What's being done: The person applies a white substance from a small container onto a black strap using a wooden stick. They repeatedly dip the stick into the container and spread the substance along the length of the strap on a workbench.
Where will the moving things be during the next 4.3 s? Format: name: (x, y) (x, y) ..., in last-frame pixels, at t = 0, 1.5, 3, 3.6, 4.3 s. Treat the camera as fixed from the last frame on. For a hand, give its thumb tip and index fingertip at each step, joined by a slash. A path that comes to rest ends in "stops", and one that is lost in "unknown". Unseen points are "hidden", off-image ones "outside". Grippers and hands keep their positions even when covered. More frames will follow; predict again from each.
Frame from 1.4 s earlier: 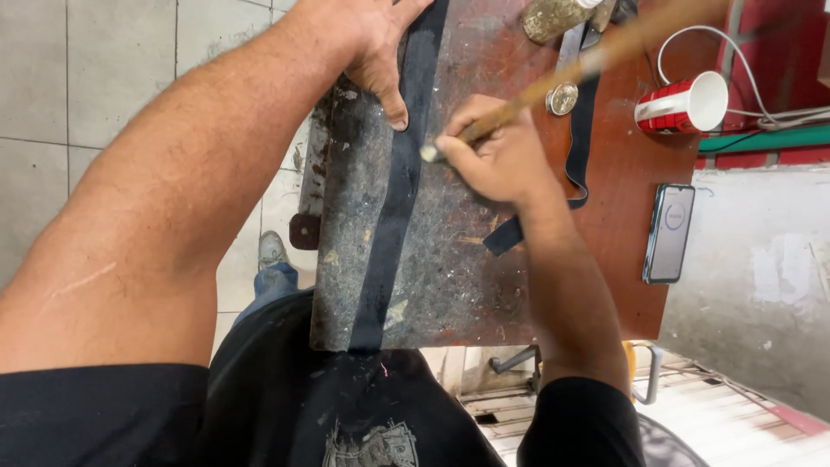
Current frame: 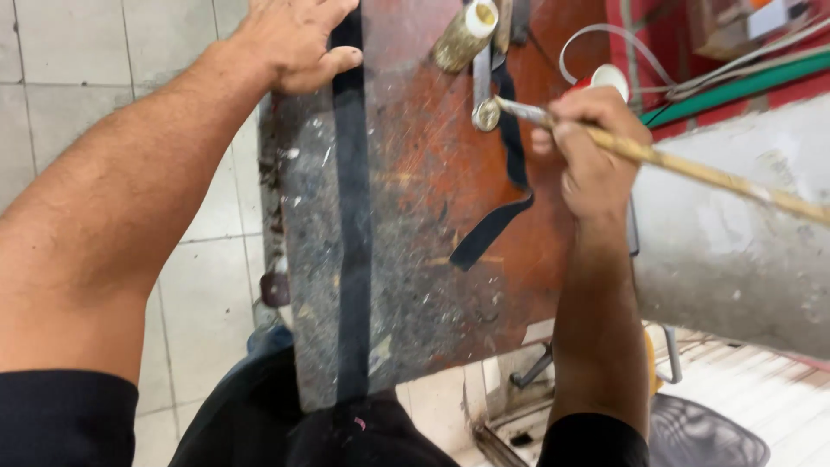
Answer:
long wooden-handled brush: (674, 162) (568, 40) (445, 12) (483, 41) outside
left hand: (358, 46)/outside (341, 52)/(344, 13) (346, 129)/outside (346, 131)/outside (344, 135)/outside
right hand: (565, 115)/(554, 117) (478, 8)/(467, 15) (374, 52)/(381, 57) (349, 60)/(354, 65) (344, 13)/(351, 19)

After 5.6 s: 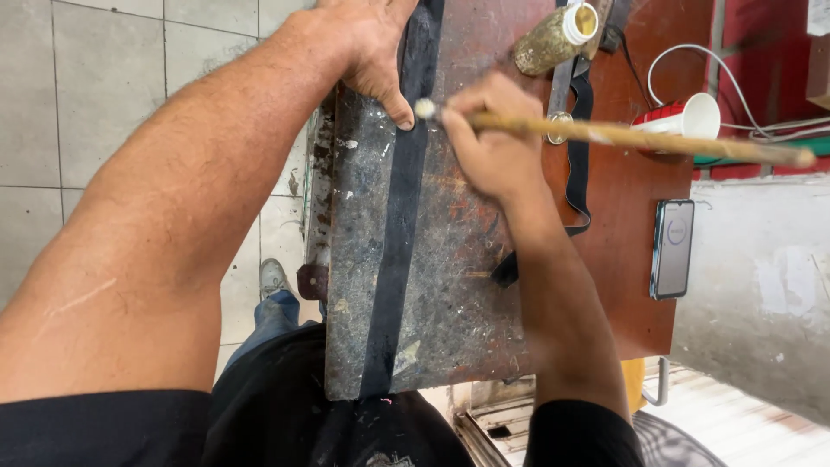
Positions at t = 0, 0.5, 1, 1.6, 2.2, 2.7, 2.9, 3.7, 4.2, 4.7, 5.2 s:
long wooden-handled brush: (616, 135) (578, 48) outside outside (756, 52) (698, 43) (630, 1) outside outside outside outside
left hand: (404, 135)/(414, 8) (411, 136)/outside (411, 135)/outside (449, 84)/outside (516, 44)/(526, 21) (432, 57)/outside (428, 71)/outside (427, 74)/outside (426, 74)/outside (428, 74)/outside (427, 72)/outside
right hand: (451, 108)/(457, 126) (439, 20)/(446, 31) outside (629, 8)/outside (696, 26)/(711, 24) (527, 9)/outside outside outside outside outside outside

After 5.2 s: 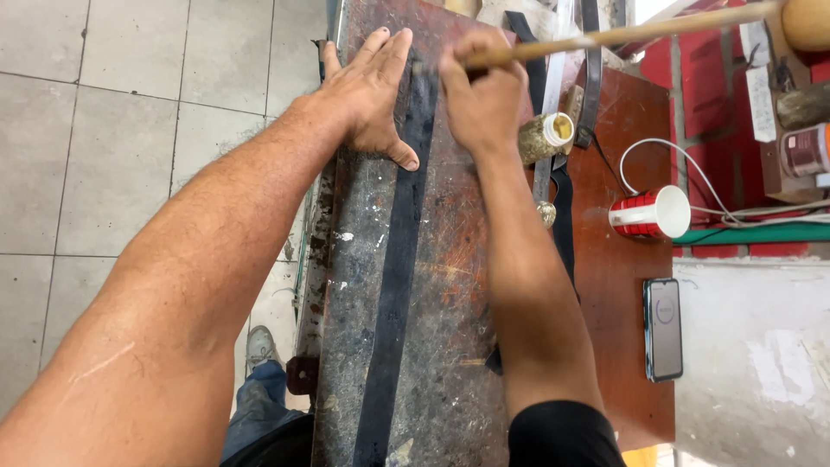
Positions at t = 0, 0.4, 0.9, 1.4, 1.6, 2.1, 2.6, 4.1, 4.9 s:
long wooden-handled brush: (603, 39) (550, 68) (601, 75) (787, 98) (705, 93) (778, 135) (621, 111) (584, 54) (538, 73)
left hand: (421, 170)/(403, 32) (421, 172)/(403, 33) (418, 172)/(410, 30) (421, 168)/(420, 34) (423, 170)/(419, 35) (420, 172)/(418, 38) stops
right hand: (445, 62)/(453, 70) (432, 64)/(437, 66) (472, 47)/(476, 46) (610, 114)/(614, 112) (570, 121)/(578, 118) (665, 111)/(677, 120) (460, 111)/(475, 102) (453, 78)/(459, 87) (449, 99)/(455, 111)

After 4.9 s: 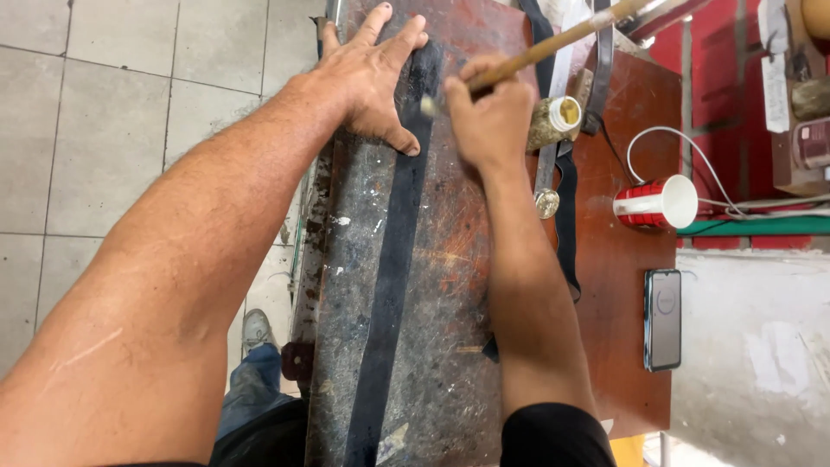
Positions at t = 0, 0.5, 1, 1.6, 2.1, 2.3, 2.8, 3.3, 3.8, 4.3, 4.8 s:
long wooden-handled brush: (545, 49) (516, 18) (495, 23) (500, 11) (574, 30) (499, 1) (535, 20) (501, 61) (587, 106) (544, 93) (557, 35)
left hand: (417, 157)/(416, 17) (418, 159)/(416, 15) (420, 158)/(408, 10) (417, 157)/(416, 13) (422, 158)/(410, 10) (421, 158)/(404, 7) (419, 156)/(412, 8) (418, 156)/(411, 10) (421, 158)/(414, 11) (422, 158)/(410, 11) (420, 156)/(401, 6)
right hand: (451, 78)/(458, 90) (454, 27)/(461, 35) (436, 31)/(440, 40) (454, 23)/(462, 32) (435, 48)/(441, 57) (444, 10)/(447, 14) (458, 29)/(467, 37) (442, 95)/(444, 102) (454, 97)/(459, 109) (437, 62)/(441, 71) (433, 35)/(440, 35)

